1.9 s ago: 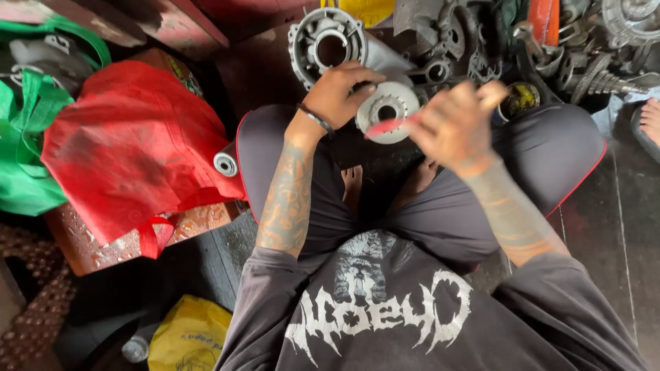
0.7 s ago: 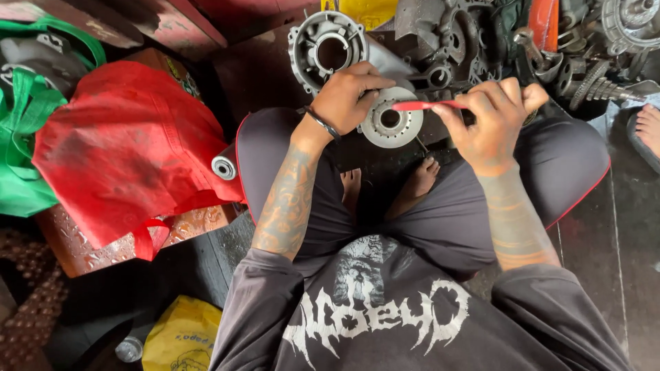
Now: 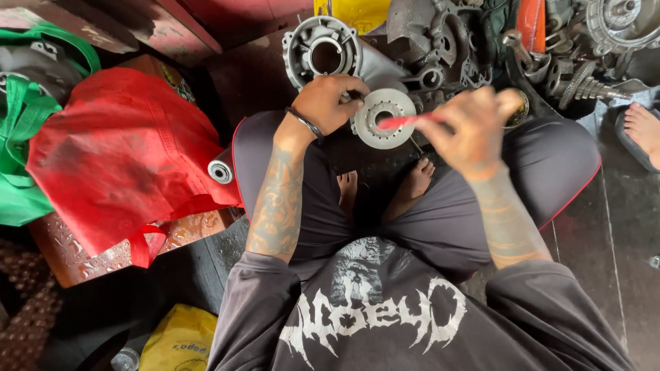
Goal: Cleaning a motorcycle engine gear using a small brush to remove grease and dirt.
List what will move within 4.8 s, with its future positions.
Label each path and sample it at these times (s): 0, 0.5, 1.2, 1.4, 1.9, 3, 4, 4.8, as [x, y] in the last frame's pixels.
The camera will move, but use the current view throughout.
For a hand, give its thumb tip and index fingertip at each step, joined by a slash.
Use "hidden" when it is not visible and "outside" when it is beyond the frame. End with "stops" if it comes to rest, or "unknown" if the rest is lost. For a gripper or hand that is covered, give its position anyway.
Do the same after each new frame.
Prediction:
red toothbrush: [426, 118] [447, 117] [424, 139] [417, 147] [477, 118] [478, 123] [464, 111] [444, 120]
left hand: [359, 102]/[367, 96] [359, 104]/[370, 94] [369, 98]/[379, 93] [370, 93]/[381, 80] outside outside [364, 117]/[355, 97] [362, 103]/[372, 89]
right hand: [411, 116]/[437, 119] [433, 115]/[458, 120] [414, 139]/[435, 137] [408, 146]/[426, 144] [475, 118]/[493, 117] [479, 124]/[497, 121] [456, 112]/[481, 114] [427, 115]/[451, 119]

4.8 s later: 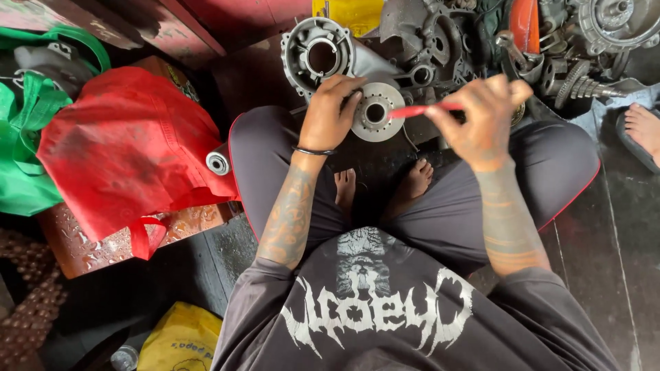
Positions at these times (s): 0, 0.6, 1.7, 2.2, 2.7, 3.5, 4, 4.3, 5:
red toothbrush: [437, 108] [423, 127] hidden hidden [413, 117] [454, 91] [468, 64] [444, 104] [429, 102]
round silver gear: [375, 112] [381, 108] [389, 114] [392, 115] [389, 116] [396, 115] [380, 113] [380, 109] [378, 107]
left hand: [358, 92]/[368, 79] [354, 115]/[357, 92] [363, 116]/[366, 93] [366, 117]/[366, 93] [360, 118]/[363, 94] [380, 104]/[375, 83] [349, 106]/[358, 78] [359, 97]/[361, 83] [360, 102]/[359, 81]
right hand: [421, 103]/[445, 107] [416, 124]/[434, 129] [388, 129]/[380, 125] [385, 110]/[388, 107] [420, 117]/[426, 113] [486, 86]/[484, 78] [518, 60]/[512, 52] [485, 91]/[477, 84] [467, 84]/[455, 82]

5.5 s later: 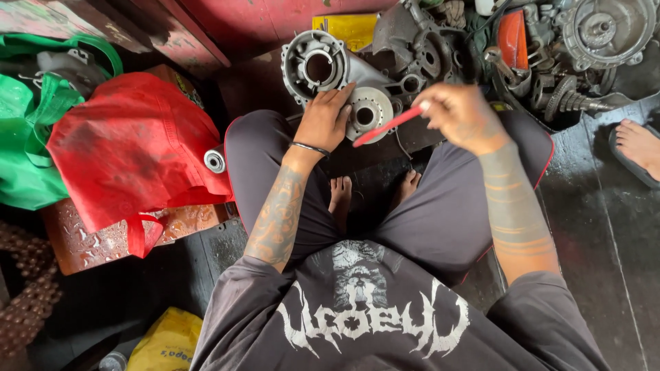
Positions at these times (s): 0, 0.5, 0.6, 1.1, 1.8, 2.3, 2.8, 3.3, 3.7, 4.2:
red toothbrush: [394, 123] [391, 131] [409, 98] [402, 108] [395, 111] [404, 100] [409, 96] [411, 95] [387, 128] [392, 125]
left hand: [349, 109]/[354, 84] [348, 105]/[351, 76] [349, 105]/[350, 77] [352, 112]/[351, 85] [348, 116]/[350, 85] [346, 117]/[348, 85] [352, 117]/[351, 86] [348, 113]/[353, 82] [345, 110]/[353, 79] [357, 120]/[349, 90]
right hand: [425, 106]/[417, 105] [421, 108]/[413, 108] [448, 80]/[437, 79] [437, 93]/[428, 93] [390, 110]/[421, 99] [395, 99]/[431, 94] [399, 97]/[437, 89] [404, 93]/[441, 90] [380, 133]/[405, 116] [384, 127]/[414, 113]

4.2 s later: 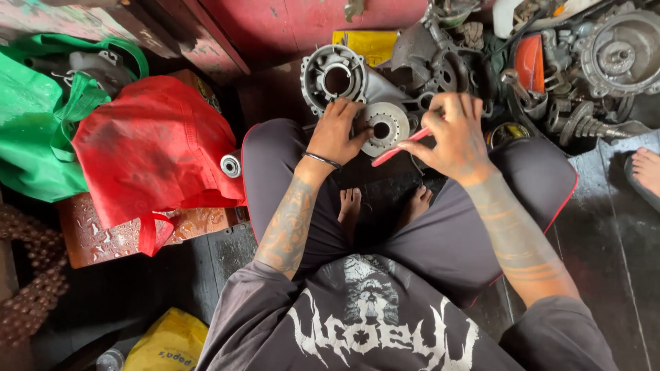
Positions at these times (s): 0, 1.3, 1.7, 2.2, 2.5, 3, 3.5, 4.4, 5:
red toothbrush: [407, 142] [415, 127] [416, 130] [403, 139] [409, 130] [403, 139] [410, 136] [416, 126] [403, 144]
left hand: [371, 135]/[365, 105] [364, 133]/[373, 91] [355, 135]/[356, 115] [360, 126]/[369, 105] [364, 124]/[376, 104] [362, 128]/[385, 98] [355, 125]/[361, 107] [358, 116]/[366, 98] [350, 127]/[354, 107]
right hand: [399, 144]/[430, 132] [403, 127]/[432, 120] [402, 129]/[434, 124] [393, 138]/[424, 130] [398, 126]/[430, 124] [392, 136]/[425, 129] [395, 136]/[429, 130] [407, 118]/[438, 118] [390, 145]/[421, 133]

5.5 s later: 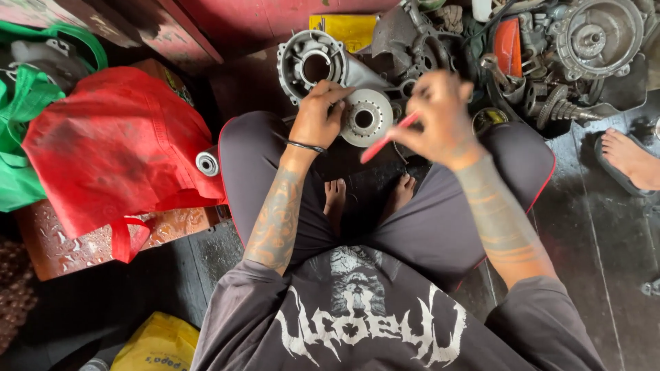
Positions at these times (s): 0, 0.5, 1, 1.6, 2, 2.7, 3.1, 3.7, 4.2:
red toothbrush: [396, 131] [407, 113] [416, 104] [393, 134] [423, 92] [391, 130] [416, 99] [396, 129] [400, 121]
left hand: [337, 108]/[351, 92] [330, 108]/[332, 102] [338, 116]/[340, 105] [349, 107]/[354, 84] [358, 113]/[363, 77] [344, 115]/[341, 96] [346, 112]/[354, 88] [339, 111]/[331, 112] [338, 113]/[342, 96]
right hand: [385, 133]/[415, 127] [395, 114]/[428, 103] [402, 101]/[438, 102] [383, 135]/[413, 121] [412, 85]/[450, 88] [381, 133]/[408, 121] [406, 93]/[440, 94] [385, 131]/[419, 122] [391, 120]/[421, 116]

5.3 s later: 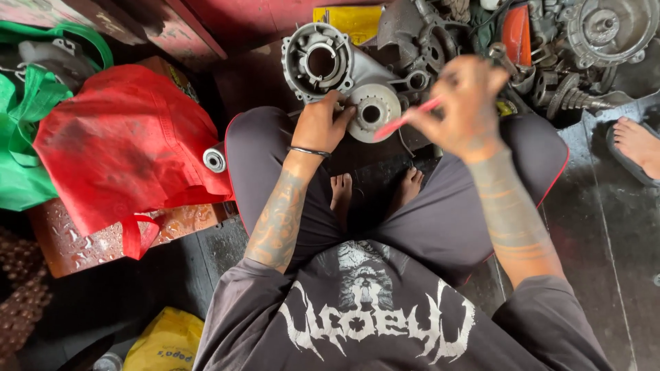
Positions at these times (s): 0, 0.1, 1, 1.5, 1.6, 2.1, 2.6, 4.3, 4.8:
red toothbrush: [412, 115] [402, 124] [417, 99] [410, 109] [418, 101] [431, 91] [433, 89] [466, 73] [404, 112]
left hand: [349, 113]/[343, 105] [351, 110]/[346, 93] [357, 116]/[366, 85] [352, 120]/[353, 92] [352, 119]/[353, 92] [346, 113]/[342, 95] [345, 112]/[353, 90] [278, 81]/[261, 56] [293, 87]/[277, 61]
right hand: [401, 113]/[435, 106] [390, 125]/[425, 114] [409, 92]/[442, 95] [402, 102]/[430, 102] [411, 94]/[443, 99] [422, 82]/[463, 90] [428, 81]/[460, 86] [491, 66]/[496, 64] [399, 99]/[437, 96]

